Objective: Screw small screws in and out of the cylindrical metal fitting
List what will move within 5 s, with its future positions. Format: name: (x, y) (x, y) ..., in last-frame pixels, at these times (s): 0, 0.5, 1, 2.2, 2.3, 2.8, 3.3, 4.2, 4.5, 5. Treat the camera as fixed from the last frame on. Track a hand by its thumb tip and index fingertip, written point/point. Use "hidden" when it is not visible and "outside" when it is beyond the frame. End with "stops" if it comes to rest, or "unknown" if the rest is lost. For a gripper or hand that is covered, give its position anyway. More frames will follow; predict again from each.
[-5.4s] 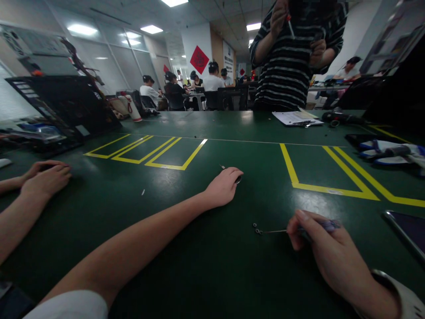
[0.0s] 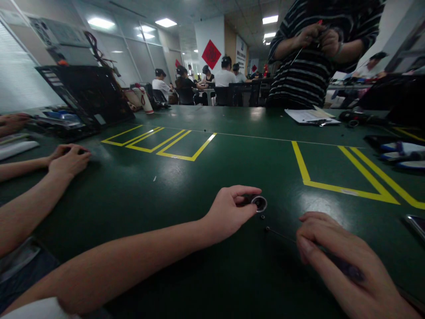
purple-handled screwdriver: (320, 254) (318, 262) (307, 272) (313, 235) (319, 239) (340, 253) (320, 255) (309, 262) (319, 266) (320, 251)
cylindrical metal fitting: (257, 204) (259, 208) (257, 211) (256, 201) (257, 201) (258, 202) (261, 209) (256, 212) (253, 204) (250, 198)
small screw: (267, 229) (263, 207) hidden hidden hidden hidden hidden hidden hidden hidden
small screw: (262, 217) (262, 217) (262, 217) (262, 217) (268, 224) (267, 220) (266, 210) hidden hidden hidden
left hand: (259, 210)/(262, 192) (260, 212)/(265, 196) (258, 209)/(265, 200) (259, 210)/(259, 191) (259, 211)/(260, 191) (259, 210)/(259, 193) (263, 212)/(265, 198) (258, 211)/(262, 205) (258, 211)/(263, 195) (260, 212)/(254, 193)
right hand: (306, 244)/(304, 256) (303, 256)/(286, 248) (298, 265)/(280, 264) (296, 223)/(299, 246) (300, 225)/(306, 251) (319, 241)/(321, 264) (301, 253)/(291, 246) (302, 258)/(284, 252) (310, 262)/(294, 259) (304, 253)/(297, 245)

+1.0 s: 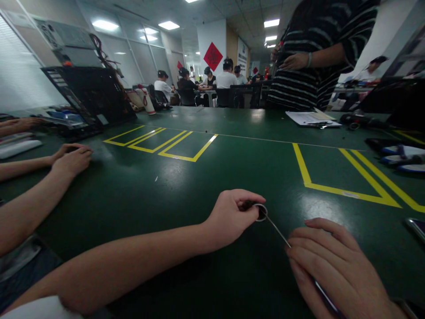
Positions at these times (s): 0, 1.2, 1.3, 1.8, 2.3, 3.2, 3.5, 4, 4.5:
purple-handled screwdriver: (308, 272) (314, 236) (321, 240) (342, 254) (321, 255) (311, 263) (320, 267) (322, 252) (318, 226)
cylindrical metal fitting: (258, 212) (258, 201) (258, 201) (260, 203) (263, 210) (258, 213) (255, 205) (252, 199) (243, 195)
small screw: (263, 218) (263, 218) (270, 225) (268, 221) (268, 210) hidden hidden hidden hidden
left hand: (260, 210)/(267, 201) (260, 211)/(261, 192) (261, 212)/(262, 192) (261, 210)/(261, 194) (264, 212)/(267, 199) (259, 211)/(264, 206) (260, 212)/(264, 196) (261, 213)/(255, 194) (262, 204)/(249, 198)
right hand: (300, 266)/(282, 264) (298, 224)/(301, 247) (302, 226)/(308, 252) (321, 242)/(322, 265) (303, 254)/(293, 246) (303, 258)/(286, 252) (312, 263)/(295, 259) (305, 253)/(299, 246) (299, 211)/(289, 227)

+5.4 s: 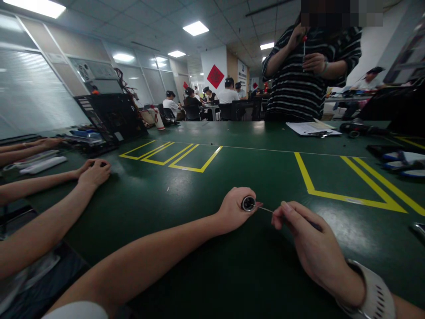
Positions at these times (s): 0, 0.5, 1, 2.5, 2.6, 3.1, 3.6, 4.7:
purple-handled screwdriver: (292, 218) (290, 221) (282, 214) (280, 213) (280, 213) (283, 213) (285, 212) (294, 215)
right hand: (283, 205)/(275, 218) (277, 213)/(272, 222) (282, 203)/(277, 213) (283, 203)/(278, 212) (280, 203)/(276, 214) (285, 201)/(282, 211) (283, 199)/(282, 212) (289, 201)/(293, 212)

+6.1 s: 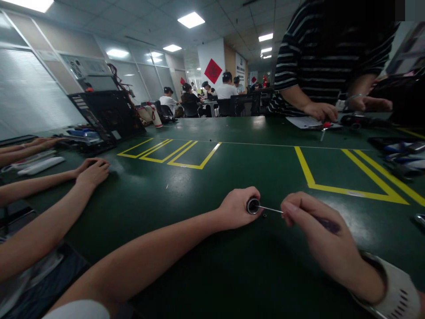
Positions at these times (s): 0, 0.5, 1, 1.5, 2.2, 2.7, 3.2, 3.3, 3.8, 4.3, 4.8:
purple-handled screwdriver: (304, 218) (298, 219) (288, 208) (296, 212) (293, 207) (297, 209) (303, 209) (303, 209) (297, 227) (272, 206) (277, 213)
cylindrical metal fitting: (253, 206) (256, 211) (254, 208) (254, 208) (253, 206) (253, 206) (253, 204) (253, 205) (247, 195) (244, 192) (247, 195)
left hand: (264, 212)/(258, 206) (264, 216)/(260, 213) (265, 213)/(258, 211) (264, 213)/(257, 211) (264, 211)/(257, 208) (263, 211)/(257, 208) (262, 209)/(257, 207) (262, 209)/(257, 207) (253, 197)/(250, 198) (251, 193)/(247, 194) (257, 198)/(250, 193)
right hand: (284, 205)/(288, 222) (274, 207)/(285, 229) (283, 193)/(285, 208) (280, 199)/(284, 220) (287, 193)/(289, 209) (287, 196)/(289, 211) (293, 195)/(297, 210) (292, 195)/(296, 210) (275, 219)/(284, 235) (268, 236)/(256, 236) (270, 245)/(261, 249)

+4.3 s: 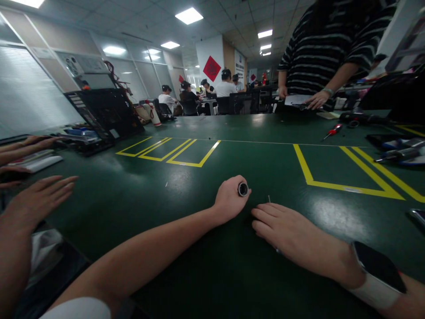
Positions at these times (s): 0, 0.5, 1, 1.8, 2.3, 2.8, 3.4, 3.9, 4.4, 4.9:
purple-handled screwdriver: (270, 202) (274, 209) (308, 215) (296, 211) (297, 208) (296, 209) (293, 209) (290, 202) (290, 203) (298, 194)
cylindrical metal fitting: (242, 189) (245, 192) (252, 197) (255, 208) (254, 205) (257, 210) (251, 200) (250, 199) (250, 199) (247, 192)
left hand: (249, 190)/(245, 191) (255, 195)/(248, 190) (265, 208)/(259, 199) (264, 212)/(260, 209) (265, 210)/(259, 207) (264, 213)/(259, 211) (261, 204)/(254, 202) (261, 203)/(254, 202) (260, 203)/(253, 201) (256, 196)/(251, 194)
right hand: (266, 232)/(254, 232) (268, 240)/(258, 244) (291, 204)/(292, 222) (275, 202)/(284, 222) (281, 196)/(283, 216) (277, 198)/(286, 219) (280, 195)/(278, 210) (284, 186)/(284, 203) (284, 187)/(286, 203) (291, 182)/(293, 193)

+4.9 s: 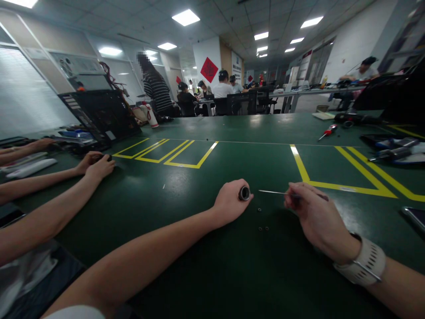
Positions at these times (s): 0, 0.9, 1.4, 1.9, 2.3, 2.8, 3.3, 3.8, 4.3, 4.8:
purple-handled screwdriver: (295, 195) (271, 203) (256, 224) (273, 181) (325, 154) (357, 135) (335, 149) (306, 168) (261, 196) (259, 220)
cylindrical metal fitting: (244, 193) (256, 223) (249, 216) (271, 185) (319, 165) (306, 157) stops
cylindrical metal fitting: (390, 153) (390, 153) (390, 153) (390, 153) (390, 153) hidden hidden hidden (272, 168) (235, 171)
left hand: (254, 197)/(249, 196) (262, 238)/(269, 211) (245, 192)/(243, 188) (249, 195)/(249, 191) (252, 198)/(251, 195) (253, 197)/(253, 196) (253, 195)/(253, 196) (257, 196)/(256, 196) (258, 176)/(271, 190) (248, 173)/(244, 168)
right hand: (288, 183)/(290, 193) (260, 203)/(259, 202) (250, 235)/(245, 223) (270, 195)/(268, 192) (311, 169)/(313, 168) (342, 151)/(344, 151) unknown

